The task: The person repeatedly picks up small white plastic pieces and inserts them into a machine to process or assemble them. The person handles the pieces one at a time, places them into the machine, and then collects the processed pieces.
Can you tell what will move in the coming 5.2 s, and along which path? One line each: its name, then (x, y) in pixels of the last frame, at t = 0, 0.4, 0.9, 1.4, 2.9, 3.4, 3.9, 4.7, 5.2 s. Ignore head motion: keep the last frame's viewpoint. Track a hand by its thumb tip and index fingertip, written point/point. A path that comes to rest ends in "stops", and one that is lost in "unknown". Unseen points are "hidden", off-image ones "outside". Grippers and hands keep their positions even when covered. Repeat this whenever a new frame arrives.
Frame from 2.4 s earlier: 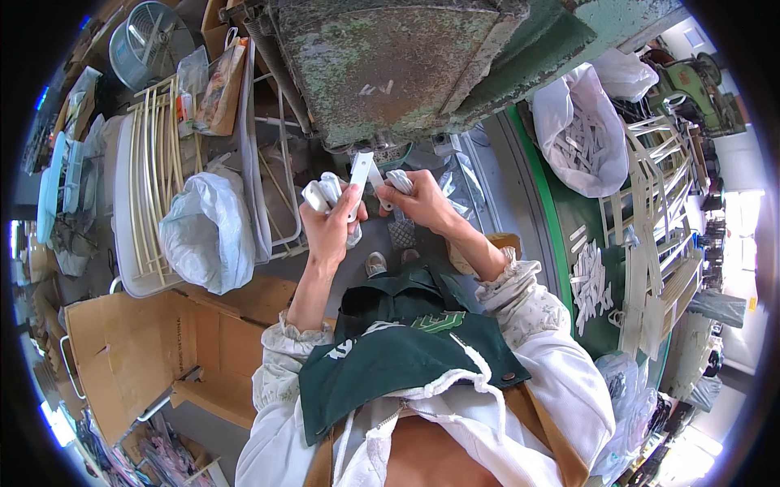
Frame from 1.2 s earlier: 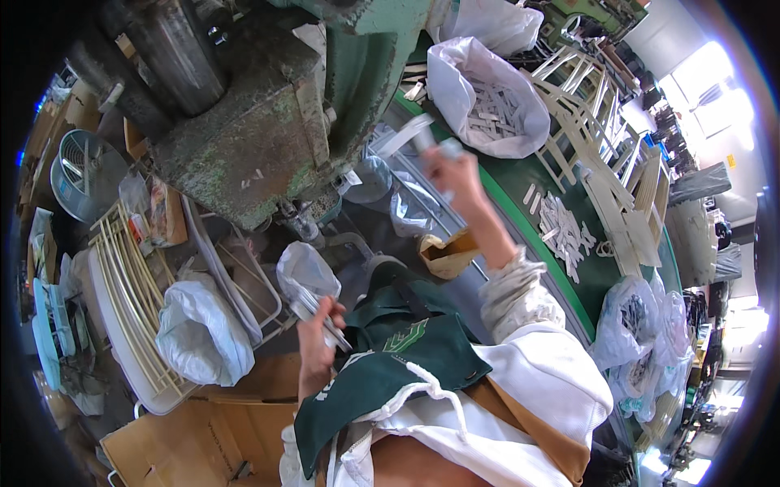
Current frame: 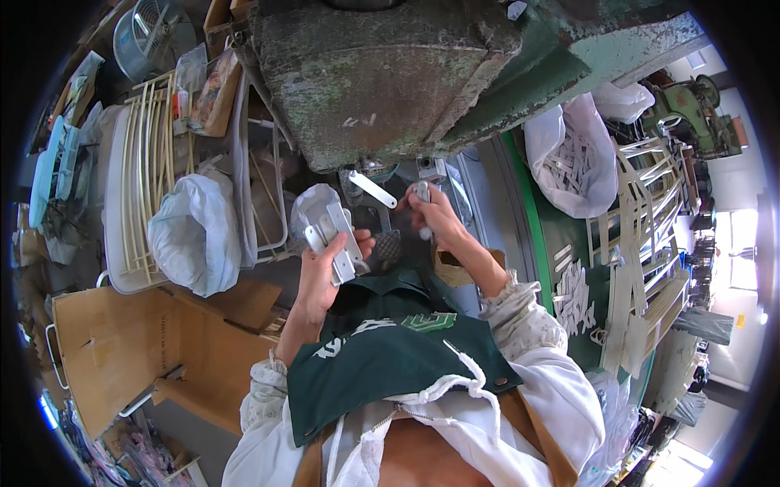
bunch of wide white strips: (335, 241) (327, 233) (309, 220) (314, 218) (305, 204) (303, 198) (310, 239) (329, 225) (332, 219)
bunch of narrow white strips: (423, 201) hidden hidden hidden (402, 192) (409, 185) (493, 168) (384, 175) (384, 177)
wide white strip with holes: (342, 230) (338, 225) (336, 200) (340, 200) (344, 188) (344, 185) hidden hidden hidden
left hand: (343, 233)/(350, 225) (340, 235)/(348, 237) (334, 212)/(339, 225) (339, 212)/(340, 224) (334, 201)/(334, 211) (336, 199)/(336, 205) (322, 231)/(328, 223) (340, 218)/(346, 206) (341, 210)/(347, 198)
right hand: (409, 193)/(406, 198) (381, 158)/(383, 158) (377, 167)/(372, 172) (355, 169)/(359, 161) (379, 201)/(381, 209) (384, 193)/(383, 202) (487, 159)/(485, 156) (359, 169)/(360, 191) (358, 174)/(359, 173)

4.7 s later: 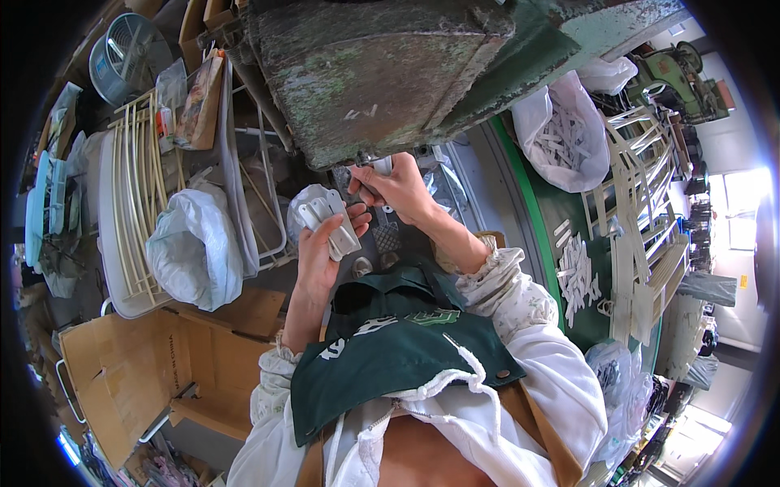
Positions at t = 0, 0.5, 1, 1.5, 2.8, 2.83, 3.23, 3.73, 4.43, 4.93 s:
bunch of wide white strips: (329, 224) (332, 218) (330, 220) (326, 221) (338, 272) (335, 269) (309, 235) (302, 218) (309, 205) (302, 203)
bunch of narrow white strips: (380, 168) (380, 171) (380, 167) (400, 167) hidden hidden hidden hidden (395, 178) (398, 176)
wide white strip with holes: hidden hidden hidden hidden (359, 258) (356, 255) (339, 221) (331, 201) (344, 185) (338, 187)
left hand: (340, 216)/(344, 203) (341, 208)/(345, 195) (338, 210)/(341, 197) (326, 204)/(332, 192) (361, 268)/(359, 267) (358, 265)/(356, 264) (336, 226)/(336, 224) (329, 206)/(331, 207) (337, 194)/(338, 199) (334, 192)/(334, 196)
right hand: (354, 166)/(358, 187) (353, 170)/(355, 169) (355, 166)/(359, 180) (386, 174)/(392, 178) (394, 159)/(396, 160) (387, 159)/(389, 159) (375, 154)/(375, 155) (353, 173)/(360, 171) (374, 193)/(381, 202) (373, 190)/(377, 198)

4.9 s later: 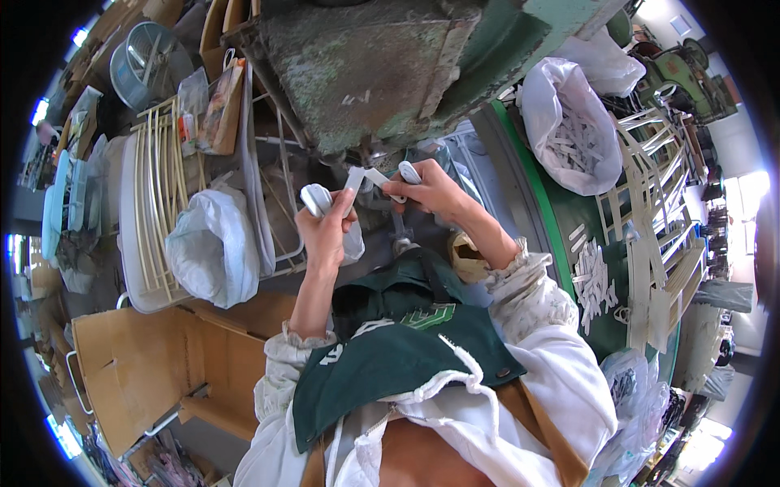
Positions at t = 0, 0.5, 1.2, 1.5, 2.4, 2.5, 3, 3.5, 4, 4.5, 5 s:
bunch of wide white strips: (317, 200) (326, 266) (333, 277) (354, 272) (354, 228) (350, 228) (353, 230) (374, 264) (404, 299) (351, 238) (330, 219)
bunch of narrow white strips: (409, 174) hidden hidden hidden (384, 164) (384, 163) (421, 220) hidden hidden hidden hidden
left hand: (348, 189)/(348, 194) (347, 243)/(353, 252) (337, 256)/(345, 257) (353, 251)/(361, 249) (361, 214)/(363, 200) (359, 213)/(360, 199) (337, 211)/(352, 204) (359, 256)/(379, 248) (404, 309)/(405, 293) (351, 231)/(363, 222) (359, 213)/(357, 210)
right hand: (385, 188)/(390, 196) (568, 135)/(570, 139) (418, 152)/(414, 150) (411, 140)/(407, 141) (365, 163)/(370, 186) (365, 164)/(370, 186) (395, 225)/(394, 213) (382, 285)/(381, 275) (420, 298)/(408, 288) (387, 158)/(388, 147) (389, 156)/(388, 146)

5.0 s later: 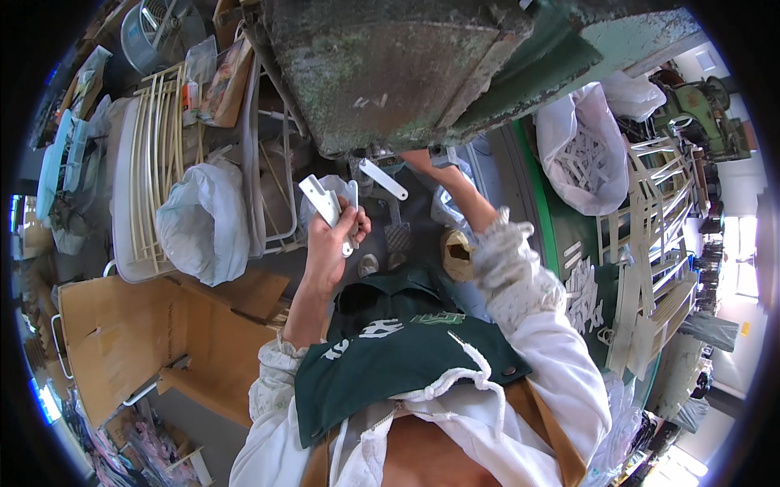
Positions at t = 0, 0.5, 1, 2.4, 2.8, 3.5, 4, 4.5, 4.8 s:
bunch of wide white strips: (328, 209) (330, 195) (291, 212) (320, 184) (312, 188) (333, 201) (345, 200) (348, 195) (347, 202)
bunch of narrow white strips: hidden hidden (423, 216) (420, 183) (444, 182) (389, 173) (389, 177) (385, 180) hidden
narrow white strip with holes: (384, 179) (384, 179) (387, 178) (385, 181) (407, 168) hidden hidden hidden hidden
wide white strip with holes: hidden (358, 202) hidden (357, 177) (370, 171) hidden hidden hidden hidden
left hand: (358, 206)/(357, 202) (357, 204)/(353, 199) (326, 202)/(327, 200) (352, 186)/(353, 189) (339, 190)/(346, 193) (332, 198)/(347, 189) (346, 197)/(356, 188) stops
right hand: (398, 148)/(398, 138) (370, 158)/(372, 152) (404, 211)/(400, 204) (389, 188)/(388, 198) (427, 176)/(422, 183) (390, 164)/(385, 168) (386, 168)/(390, 176) (381, 178)/(387, 182) (415, 151)/(415, 134)

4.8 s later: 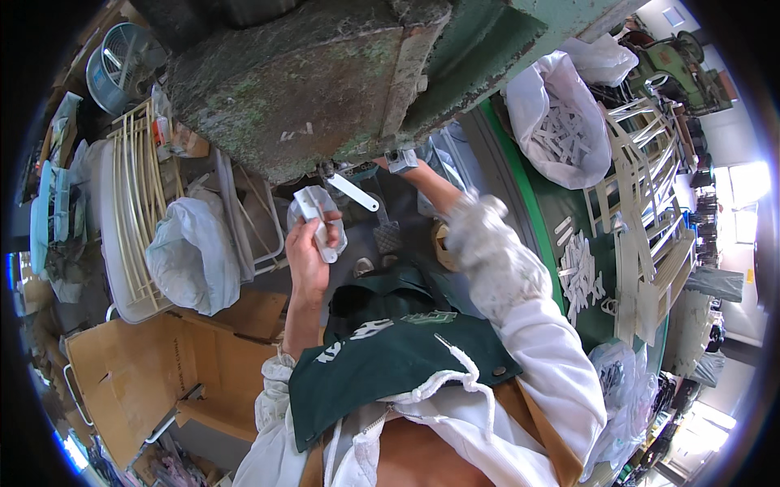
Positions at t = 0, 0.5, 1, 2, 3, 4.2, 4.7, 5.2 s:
bunch of wide white strips: (316, 220) (315, 225) (315, 232) (295, 229) (289, 216) (330, 246) (324, 247) (313, 239)
left hand: (315, 215)/(325, 203) (309, 218)/(323, 218) (298, 225)/(325, 216) (310, 214)/(318, 208) (314, 202)/(317, 205) (320, 230)/(335, 212) (323, 237)/(329, 226) (313, 233)/(326, 231)
right hand: (377, 154)/(374, 137) (351, 155)/(346, 141) (352, 159)/(347, 145) (333, 172)/(336, 158) (351, 196)/(358, 207) (345, 185)/(332, 184) (350, 153)/(342, 143) (352, 156)/(346, 143)

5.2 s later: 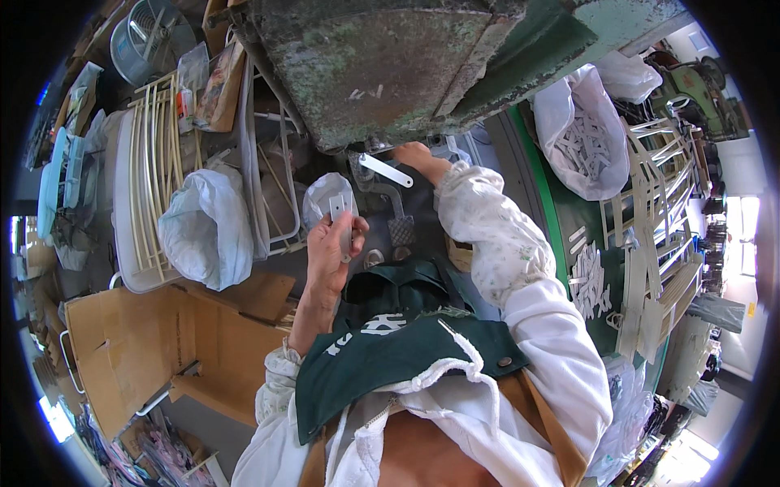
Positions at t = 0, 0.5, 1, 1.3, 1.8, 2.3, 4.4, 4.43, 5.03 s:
bunch of wide white strips: (341, 219) (337, 196) (346, 171) (344, 175) (310, 181) (300, 195) (332, 194) (333, 194) (328, 188)
narrow white strip with holes: (386, 170) (386, 170) (386, 170) (386, 170) (386, 170) (377, 178) (367, 194) stops
wide white strip with holes: hidden (345, 200) (354, 179) (355, 180) (332, 171) (312, 174) (351, 178) stops
left hand: (342, 213)/(354, 213) (340, 190)/(351, 193) (350, 164)/(361, 170) (353, 174)/(362, 185) (320, 178)/(328, 187) (304, 190)/(311, 197) (360, 179)/(358, 172) (359, 180)/(357, 175) (363, 178)/(354, 180)
right hand: (384, 144)/(380, 131) (375, 155)/(375, 146) (374, 152)/(370, 146) (376, 144)/(376, 143) (390, 133)/(393, 121) (371, 176)/(381, 169) (369, 166)/(372, 145) (368, 166)/(371, 144) (381, 148)/(385, 152)

